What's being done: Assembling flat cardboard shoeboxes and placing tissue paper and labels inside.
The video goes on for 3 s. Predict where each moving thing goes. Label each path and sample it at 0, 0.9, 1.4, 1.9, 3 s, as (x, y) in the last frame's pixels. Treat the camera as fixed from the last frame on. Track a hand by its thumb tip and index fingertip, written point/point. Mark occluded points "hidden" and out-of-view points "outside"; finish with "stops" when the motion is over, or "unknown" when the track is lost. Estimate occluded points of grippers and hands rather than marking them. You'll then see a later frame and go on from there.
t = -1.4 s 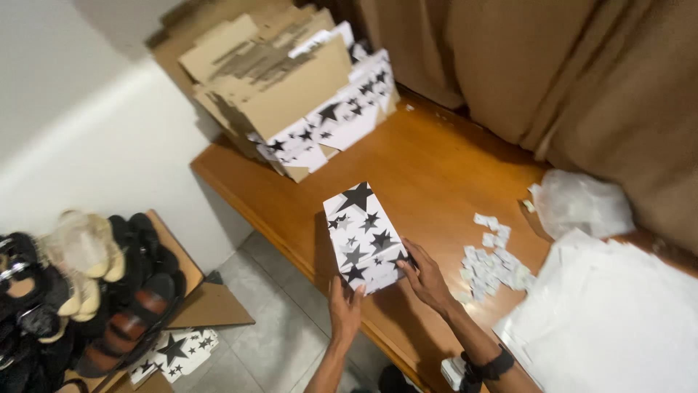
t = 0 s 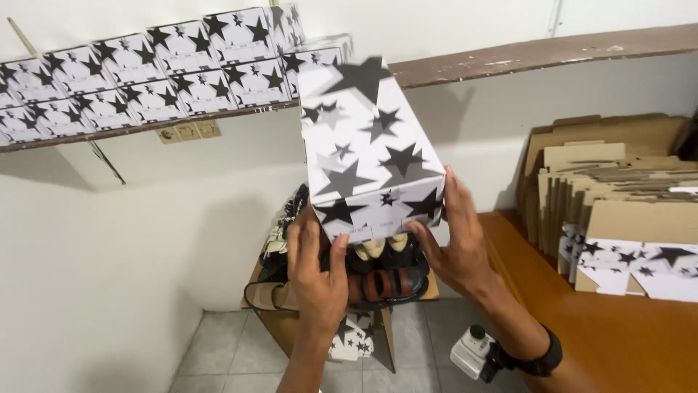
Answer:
white shoebox with black stars: (371, 151) (263, 4) outside (254, 6) (256, 8)
left hand: (343, 235)/(314, 202) (254, 74)/(210, 36) (244, 53)/(208, 15) (247, 47)/(214, 9) (266, 66)/(252, 37)
right hand: (407, 225)/(448, 170) (291, 79)/(298, 19) (274, 58)/(276, 2) (275, 49)/outside (272, 75)/(283, 32)

